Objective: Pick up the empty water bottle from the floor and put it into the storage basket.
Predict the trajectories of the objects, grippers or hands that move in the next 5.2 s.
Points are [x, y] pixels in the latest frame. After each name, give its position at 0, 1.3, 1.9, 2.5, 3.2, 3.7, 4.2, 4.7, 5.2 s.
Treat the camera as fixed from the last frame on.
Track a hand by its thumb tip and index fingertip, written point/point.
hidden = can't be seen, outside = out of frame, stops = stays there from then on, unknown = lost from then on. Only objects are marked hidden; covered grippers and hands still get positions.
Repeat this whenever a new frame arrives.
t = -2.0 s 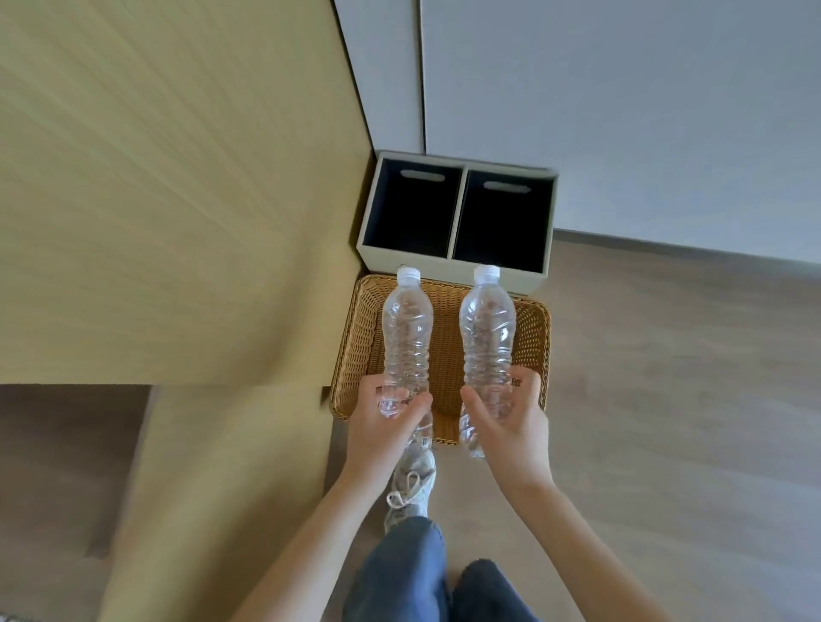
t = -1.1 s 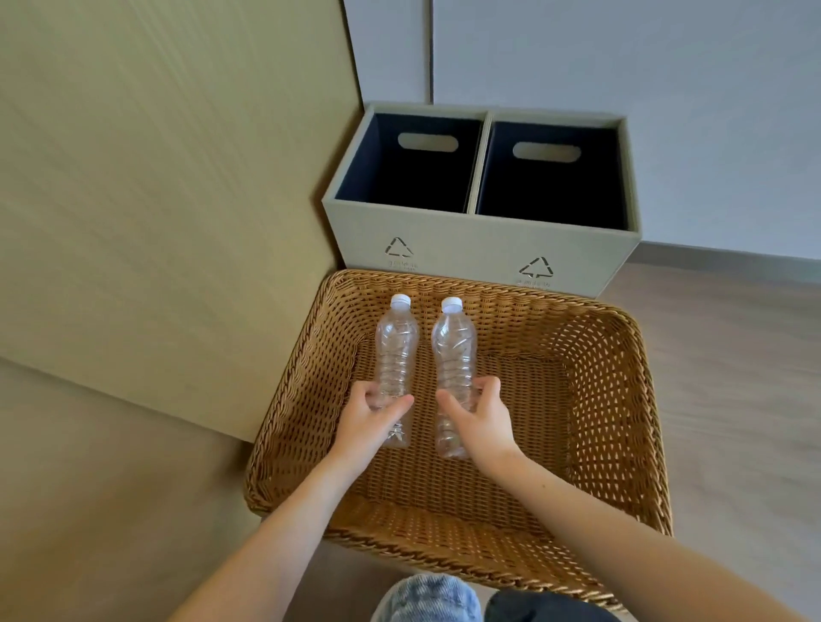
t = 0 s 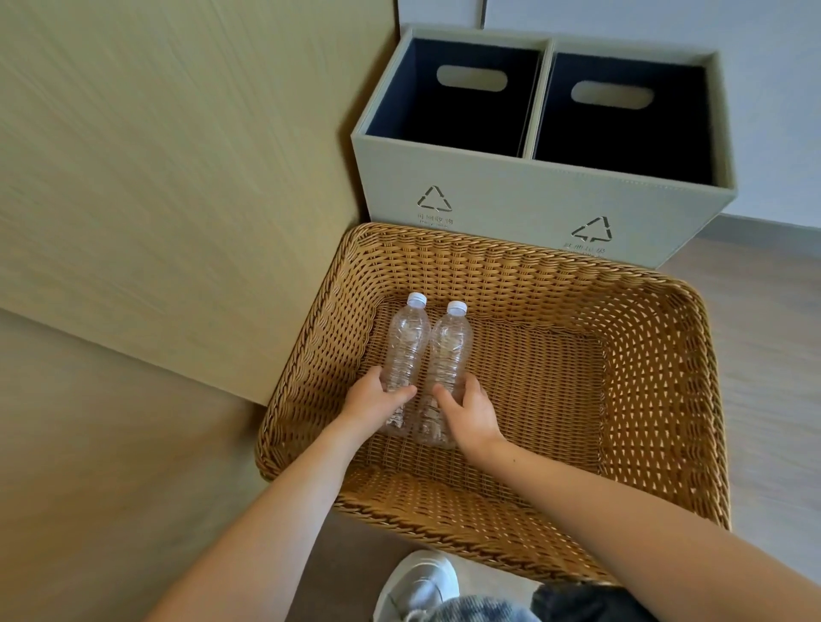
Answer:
clear plastic bottle with white cap: [404, 362] [411, 343] stops

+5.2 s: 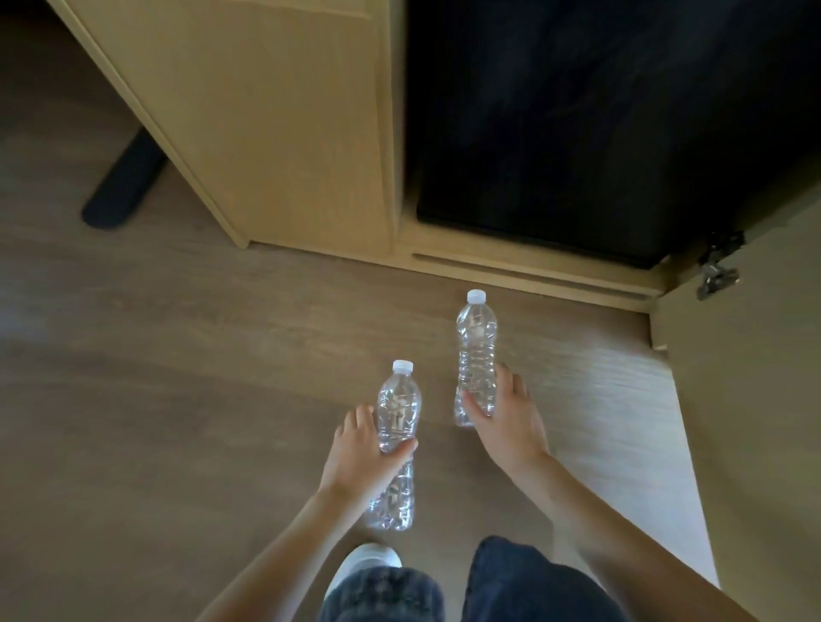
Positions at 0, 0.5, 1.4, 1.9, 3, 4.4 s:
clear plastic bottle with white cap: [396, 445] [402, 421] hidden hidden hidden hidden
clear plastic bottle with white cap: [476, 359] [495, 361] hidden hidden hidden hidden
right hand: [464, 391]/[494, 364] [477, 404]/[496, 393] unknown

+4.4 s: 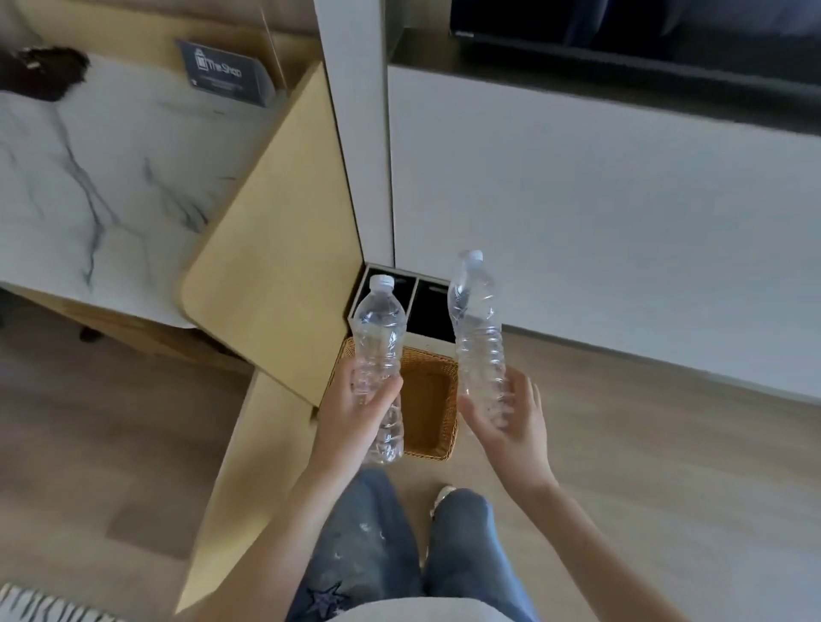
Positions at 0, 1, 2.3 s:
clear plastic bottle with white cap: [378, 367] [391, 395] [405, 397]
clear plastic bottle with white cap: [478, 342] [422, 390] [424, 398]
left hand: [399, 375]/[382, 364] [399, 400]/[388, 392] [413, 404]/[397, 393]
right hand: [462, 401]/[491, 368] [410, 407]/[429, 400] [410, 412]/[434, 406]

